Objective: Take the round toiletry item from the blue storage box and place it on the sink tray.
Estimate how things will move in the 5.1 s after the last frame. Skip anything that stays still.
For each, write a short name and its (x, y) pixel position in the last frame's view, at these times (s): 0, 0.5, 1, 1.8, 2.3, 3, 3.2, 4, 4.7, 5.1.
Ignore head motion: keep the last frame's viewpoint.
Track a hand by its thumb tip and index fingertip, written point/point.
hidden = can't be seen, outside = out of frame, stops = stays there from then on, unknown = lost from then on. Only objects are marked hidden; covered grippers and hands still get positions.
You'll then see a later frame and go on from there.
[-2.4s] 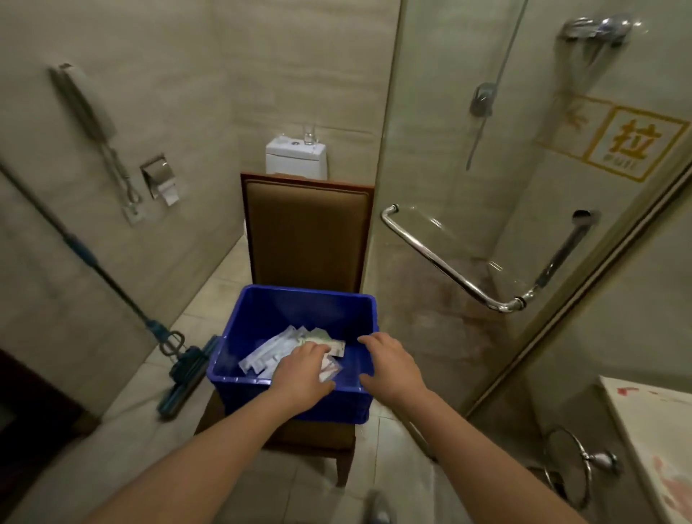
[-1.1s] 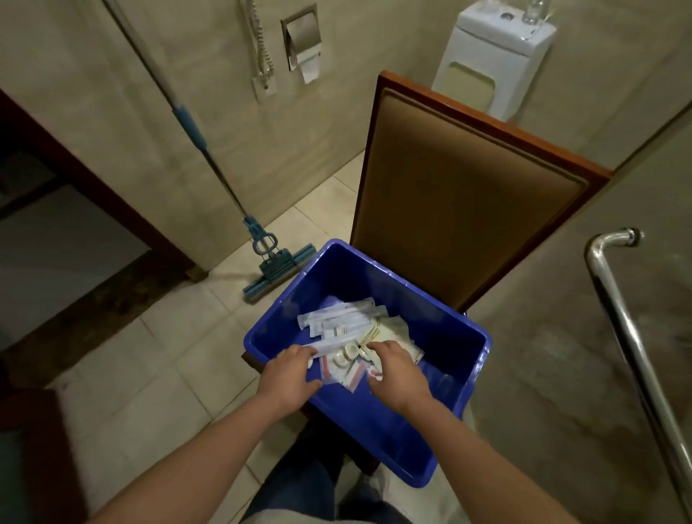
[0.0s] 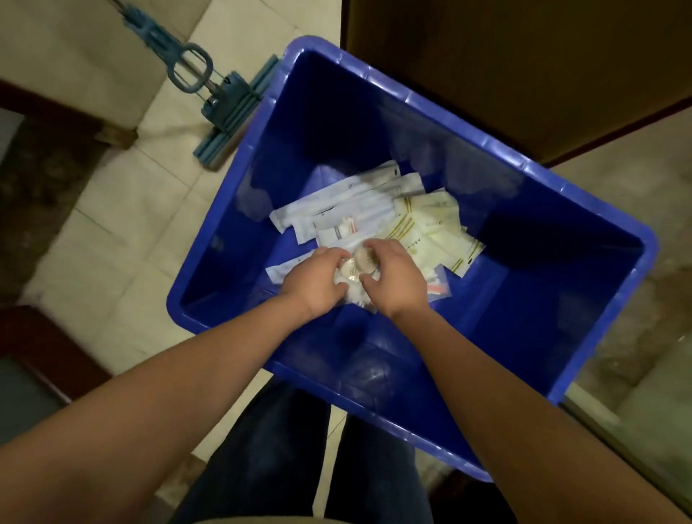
white heart-shaped soap: (348, 270) (355, 277) (370, 295) (406, 338) outside hidden hidden outside outside outside
white heart-shaped soap: (365, 259) (378, 269) (401, 289) (461, 342) outside hidden hidden outside outside outside
left hand: (345, 284)/(346, 254) (347, 289)/(356, 257) (347, 288)/(360, 260) (397, 329)/(406, 307) (477, 469)/(501, 421) unknown
right hand: (366, 273)/(366, 242) (371, 282)/(374, 256) (385, 302)/(397, 279) (445, 355)/(452, 320) (581, 495)/(592, 475) unknown

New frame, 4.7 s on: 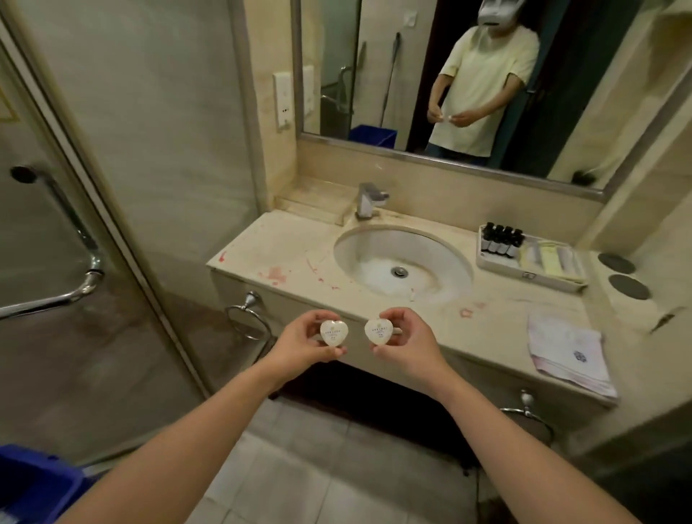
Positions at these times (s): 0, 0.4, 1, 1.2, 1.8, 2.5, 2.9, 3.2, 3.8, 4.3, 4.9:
white heart-shaped soap: (334, 333) (422, 319) (461, 260) (463, 247) (478, 241) (497, 250) (493, 254) stops
white heart-shaped soap: (378, 331) (469, 326) (500, 271) (497, 260) (511, 252) (512, 256) (505, 261) (505, 259) stops
left hand: (341, 358)/(336, 324) (427, 342)/(427, 313) (465, 271)/(467, 253) (466, 255)/(468, 241) (482, 250)/(482, 237) (506, 253)/(495, 243) (494, 261)/(490, 251) (491, 260)/(488, 254) (491, 254)/(488, 254) (474, 250)/(470, 244) (367, 262)/(358, 249)
right hand: (372, 351)/(380, 321) (461, 345)/(473, 318) (488, 283)/(505, 265) (485, 271)/(502, 256) (499, 262)/(515, 248) (506, 257)/(515, 252) (502, 263)/(509, 254) (504, 262)/(509, 255) (509, 257)/(504, 256) (490, 252)/(487, 248) (385, 262)/(379, 245)

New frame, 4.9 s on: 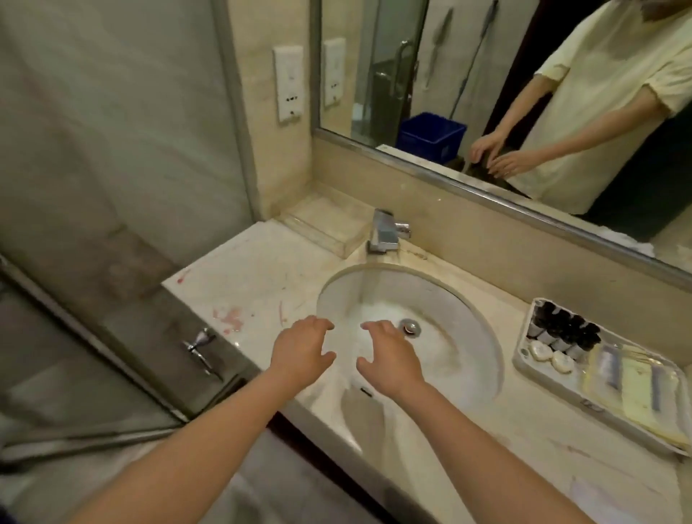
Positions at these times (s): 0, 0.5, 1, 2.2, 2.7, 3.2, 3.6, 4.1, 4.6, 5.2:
left hand: (336, 348)/(332, 320) (121, 422)/(114, 389) outside outside outside outside outside outside outside outside
right hand: (360, 356)/(363, 322) (145, 412)/(141, 375) outside outside outside outside outside outside outside outside

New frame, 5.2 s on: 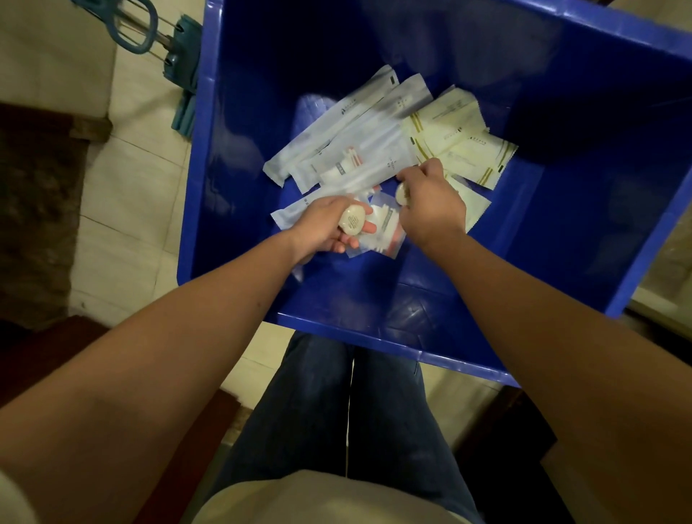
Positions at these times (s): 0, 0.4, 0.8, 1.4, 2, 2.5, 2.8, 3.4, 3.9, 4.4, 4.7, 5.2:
white heart-shaped soap: (353, 219) (355, 211) (358, 220) (368, 266) hidden outside outside outside outside outside outside outside
white heart-shaped soap: (403, 194) (399, 195) (414, 199) (516, 267) hidden hidden outside outside outside outside outside outside
left hand: (351, 199)/(369, 214) (359, 187)/(368, 202) (370, 207)/(371, 199) (418, 317)/(421, 209) unknown
right hand: (416, 206)/(405, 175) (403, 198)/(406, 197) (396, 210)/(421, 195) (523, 245)/(470, 243) unknown

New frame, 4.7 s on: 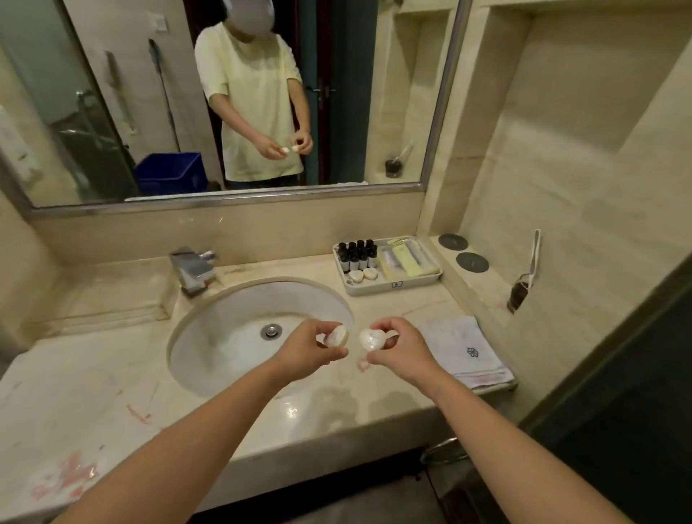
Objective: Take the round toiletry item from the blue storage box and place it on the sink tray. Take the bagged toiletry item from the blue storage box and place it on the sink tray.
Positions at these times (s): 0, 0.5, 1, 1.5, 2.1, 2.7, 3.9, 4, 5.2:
white heart-shaped soap: (337, 336) (347, 288) (362, 270) (365, 276) (365, 280) (362, 277) hidden hidden hidden
white heart-shaped soap: (372, 339) (378, 286) (385, 263) (378, 272) (381, 276) (380, 275) hidden hidden hidden
left hand: (349, 350)/(347, 330) (354, 295)/(350, 280) (369, 276)/(362, 267) (371, 276)/(362, 272) (366, 279)/(362, 277) (359, 281)/(352, 273) (205, 451)/(166, 427) (176, 491)/(134, 467) (47, 406)/(12, 396)
right hand: (366, 358)/(370, 328) (370, 296)/(377, 281) (380, 272)/(385, 261) (373, 277)/(380, 272) (380, 279)/(376, 274) (375, 279)/(371, 271) (228, 429)/(202, 396) (202, 461)/(171, 427) (81, 383)/(70, 359)

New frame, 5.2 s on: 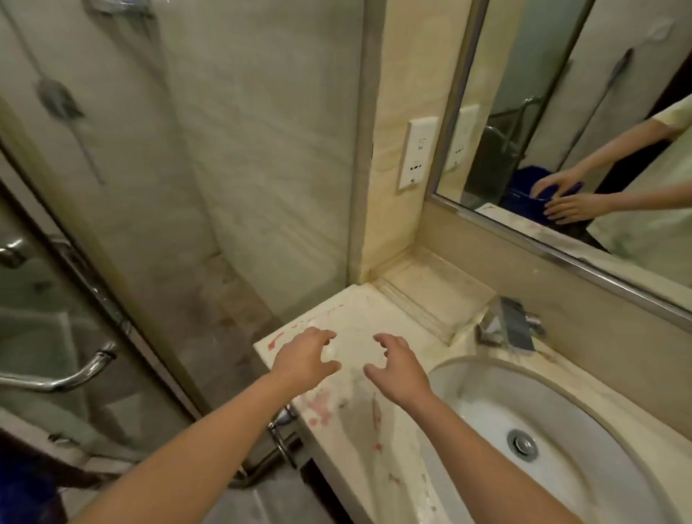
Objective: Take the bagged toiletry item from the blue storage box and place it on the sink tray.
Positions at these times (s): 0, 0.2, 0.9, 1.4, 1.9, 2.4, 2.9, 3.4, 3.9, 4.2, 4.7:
clear plastic drawer tray: (432, 295) (432, 295) (432, 295) (425, 292) (414, 297) (400, 310) (388, 316) (385, 320) stops
left hand: (341, 360)/(334, 330) (369, 340)/(361, 315) (395, 294)/(380, 300) (400, 288)/(391, 293) (391, 298)/(379, 296) (373, 310)/(361, 309) (356, 320)/(353, 316) (350, 324)/(350, 320) (348, 326)/(347, 325) (345, 328)/(339, 320) (304, 353)/(304, 342)
right hand: (366, 364)/(373, 334) (390, 351)/(402, 331) (411, 314)/(415, 314) (420, 313)/(420, 309) (412, 326)/(410, 319) (392, 341)/(393, 335) (383, 351)/(380, 348) (381, 357)/(377, 353) (379, 356)/(376, 355) (379, 357)/(379, 357) (332, 356)/(340, 349)

